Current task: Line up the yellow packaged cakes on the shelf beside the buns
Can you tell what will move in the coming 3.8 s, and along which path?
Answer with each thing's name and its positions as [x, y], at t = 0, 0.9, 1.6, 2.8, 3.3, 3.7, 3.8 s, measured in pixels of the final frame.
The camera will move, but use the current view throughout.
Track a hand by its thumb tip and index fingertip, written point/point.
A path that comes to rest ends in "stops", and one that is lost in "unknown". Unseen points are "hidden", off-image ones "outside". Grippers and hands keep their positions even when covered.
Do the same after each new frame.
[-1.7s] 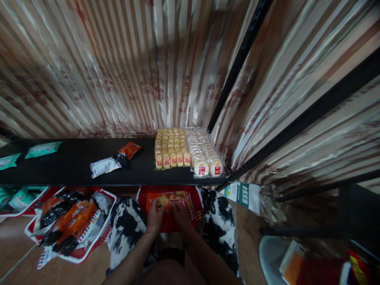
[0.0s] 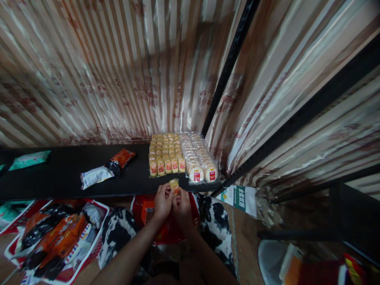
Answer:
yellow packaged cake: [175, 188] [182, 172] [182, 170] stops
left hand: [172, 190]/[172, 186] [180, 174]/[180, 171] [179, 171]/[179, 170] [181, 170]/[180, 172] [181, 171]/[181, 174] [178, 176]/[179, 179] [179, 178]/[179, 182]
right hand: [176, 196]/[177, 187] [180, 187]/[188, 175] [179, 187]/[183, 175] [180, 188]/[182, 175] [181, 188]/[181, 176] [183, 193]/[179, 184] [182, 195]/[178, 187]

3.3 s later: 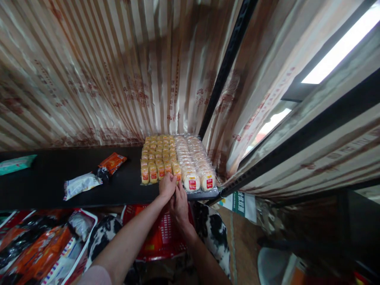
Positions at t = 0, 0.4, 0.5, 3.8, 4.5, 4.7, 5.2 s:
left hand: [174, 177]/[174, 181] [172, 182]/[173, 186] [172, 186]/[173, 190] [148, 219]/[149, 221] [150, 233]/[149, 227] [151, 235]/[148, 231] [150, 236]/[147, 231]
right hand: [174, 197]/[174, 183] [176, 202]/[172, 192] [175, 205]/[171, 196] [158, 246]/[151, 234] [166, 232]/[161, 219] [166, 230]/[161, 218] [163, 226]/[160, 219]

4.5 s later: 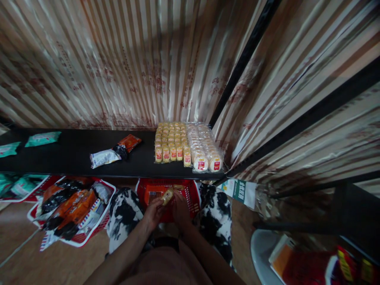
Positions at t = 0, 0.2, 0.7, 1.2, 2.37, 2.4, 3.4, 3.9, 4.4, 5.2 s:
yellow packaged cake: [167, 197] [168, 196] [168, 194] [168, 193] [169, 191] [169, 190] [170, 194] [169, 193] [170, 189] [179, 174]
left hand: [164, 201]/[161, 198] [164, 203]/[161, 200] [166, 201]/[162, 199] [167, 199]/[163, 197] [165, 206]/[167, 198] [165, 206]/[168, 198] [167, 199]/[162, 194] [165, 197]/[164, 189] [166, 190]/[169, 181] [176, 178]/[175, 175]
right hand: [176, 203]/[172, 193] [176, 201]/[172, 192] [174, 197]/[172, 193] [174, 196]/[173, 194] [168, 196]/[168, 195] [168, 196]/[168, 195] [171, 195]/[172, 192] [172, 196]/[178, 185] [173, 195]/[175, 187] [179, 181]/[182, 176]

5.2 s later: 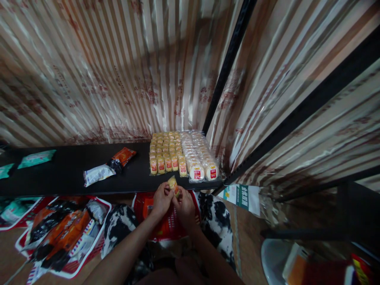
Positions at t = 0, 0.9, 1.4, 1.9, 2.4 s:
yellow packaged cake: [174, 186] [175, 170] stops
left hand: [171, 191]/[170, 187] [172, 171]/[172, 166] [173, 170]/[172, 166] [173, 171]/[173, 169] [173, 171]/[174, 170]
right hand: [174, 193]/[178, 188] [181, 184]/[182, 172] stops

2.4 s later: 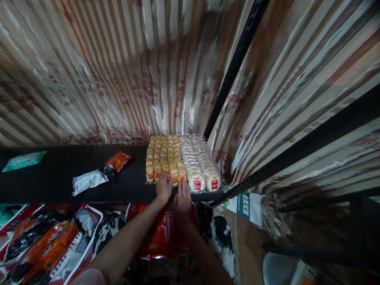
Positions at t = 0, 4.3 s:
left hand: [170, 180]/[171, 179] [169, 222]/[169, 220]
right hand: [177, 195]/[179, 181] [174, 209]/[175, 209]

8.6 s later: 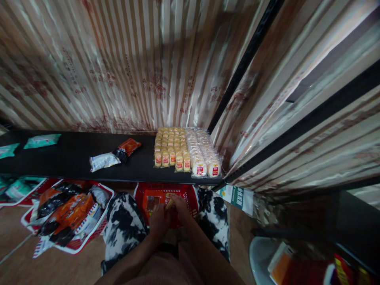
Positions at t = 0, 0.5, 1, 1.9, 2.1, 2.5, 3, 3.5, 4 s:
yellow packaged cake: [169, 203] [168, 204] [168, 201] [173, 201] [171, 201] [170, 198] [169, 194] [169, 186] [171, 179]
left hand: [166, 211]/[166, 209] [165, 211]/[165, 209] [165, 208]/[166, 204] [170, 209]/[171, 205] [170, 207]/[168, 202] [168, 205]/[169, 202] [166, 202]/[166, 200] [166, 194]/[166, 191] [167, 186]/[168, 182]
right hand: [171, 195]/[173, 200] [170, 194]/[173, 200] [169, 192]/[171, 199] [172, 195]/[174, 194] [172, 194]/[174, 193] [171, 192]/[173, 189] [170, 190]/[171, 186] [171, 188]/[173, 185] [173, 186]/[172, 180]

